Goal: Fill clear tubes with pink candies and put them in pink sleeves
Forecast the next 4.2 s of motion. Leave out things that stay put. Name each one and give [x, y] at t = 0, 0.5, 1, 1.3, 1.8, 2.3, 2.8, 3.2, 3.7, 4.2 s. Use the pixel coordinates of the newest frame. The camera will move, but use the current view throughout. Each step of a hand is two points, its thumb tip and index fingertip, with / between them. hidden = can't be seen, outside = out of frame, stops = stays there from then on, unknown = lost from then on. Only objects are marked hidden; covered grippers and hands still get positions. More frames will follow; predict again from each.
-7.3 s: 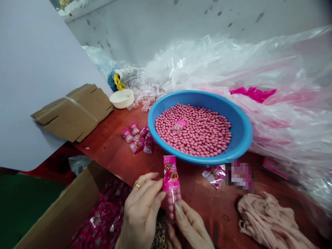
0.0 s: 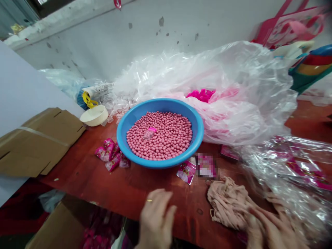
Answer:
clear candy tube with pink cap: [150, 133] [150, 133] [150, 133] [150, 133] [149, 130] [148, 127] [155, 145] [157, 147] stops
beige cloth rag: [233, 198] [239, 196] [240, 198] [243, 206] [244, 211] [244, 211] [247, 211] [241, 210] stops
left hand: [171, 202]/[173, 191] [231, 201]/[229, 190] [242, 201]/[243, 187] [234, 213]/[241, 202] [156, 129]/[153, 131] [155, 131]/[150, 126] [166, 151]/[162, 143] [160, 154]/[165, 145] [160, 153]/[163, 145] [161, 152]/[164, 142]

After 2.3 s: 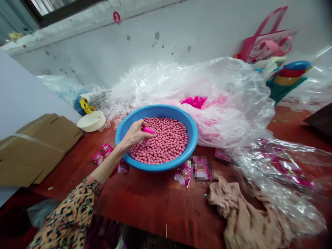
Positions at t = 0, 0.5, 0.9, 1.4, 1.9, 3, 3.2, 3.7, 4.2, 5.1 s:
clear candy tube with pink cap: [147, 131] [154, 149] [155, 151] [155, 150] [157, 151] [163, 159] stops
pink printed sleeve: [183, 175] [183, 175] [183, 175] [183, 175] [184, 174] [183, 184] [181, 185] [182, 189] [177, 196] [168, 193]
beige cloth rag: [239, 211] [239, 208] [233, 206] stops
left hand: [154, 135]/[148, 130] [165, 154]/[160, 147] [159, 158]/[163, 148] [159, 156]/[162, 149] [160, 156]/[163, 146] [168, 164]/[173, 158] [170, 162]/[171, 143] [146, 157]/[151, 156] [175, 194]/[174, 198] [172, 198]/[170, 198]
right hand: [234, 208]/[243, 191] [235, 212]/[236, 193] [191, 182]/[189, 176] [191, 180]/[188, 178] [191, 180]/[189, 180] [189, 189]/[193, 182] [184, 191]/[191, 178] [185, 195]/[186, 188] [179, 209]/[175, 199] [216, 210]/[220, 195]

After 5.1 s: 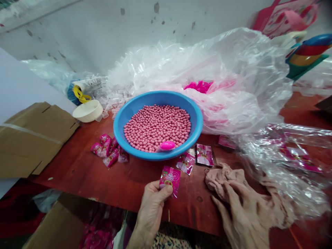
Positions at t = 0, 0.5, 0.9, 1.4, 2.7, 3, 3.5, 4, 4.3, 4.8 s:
pink printed sleeve: [170, 181] [175, 183] [176, 186] [173, 185] [178, 187] [178, 190] [172, 199] [170, 196] [164, 195] [141, 194]
beige cloth rag: [240, 191] [237, 186] [237, 189] [232, 186] [230, 189] stops
left hand: [175, 186]/[172, 186] [178, 184]/[176, 188] [178, 187]/[176, 192] [174, 186]/[173, 191] [182, 194]/[181, 197] [175, 196]/[183, 203] [179, 197]/[175, 197] [176, 196]/[172, 197] [172, 197]/[167, 199] [141, 187]/[143, 188]
right hand: [220, 196]/[223, 181] [239, 191]/[234, 181] [236, 191]/[233, 188] [234, 188]/[234, 190] [186, 205]/[185, 212] [189, 202]/[188, 216] [182, 209]/[179, 210] [179, 202]/[179, 217] [176, 203]/[174, 214] [172, 180]/[169, 173]

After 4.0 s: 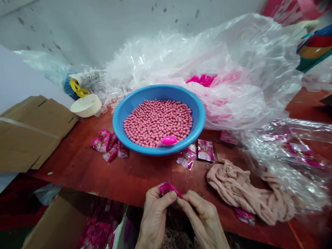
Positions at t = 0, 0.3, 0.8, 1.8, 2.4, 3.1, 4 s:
clear candy tube with pink cap: [167, 141] [167, 141] [167, 141] [162, 129] [146, 178] [154, 182] [153, 179]
pink printed sleeve: [170, 190] [164, 189] [141, 188] [117, 166] [126, 161] [136, 158] [142, 158]
left hand: [177, 191]/[173, 192] [173, 191]/[168, 194] [141, 182]/[143, 183] [118, 160]/[114, 157] [127, 151]/[128, 152] [143, 157]/[141, 157] [150, 161]/[145, 154]
right hand: [180, 197]/[180, 211] [176, 197]/[174, 208] [173, 175]/[170, 168] [158, 132]/[157, 131] [146, 172]/[140, 169] [155, 173]/[151, 161] [157, 177]/[152, 154]

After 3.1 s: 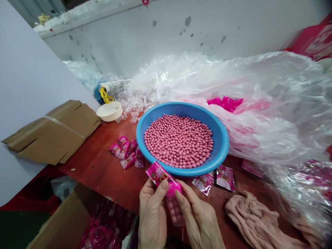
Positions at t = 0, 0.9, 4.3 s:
pink printed sleeve: [161, 177] [165, 177] [157, 187]
left hand: [169, 178]/[165, 176] [175, 182]/[168, 172] [165, 190]/[166, 192]
right hand: [178, 196]/[172, 180] [178, 199]/[176, 175] [171, 216]/[174, 185]

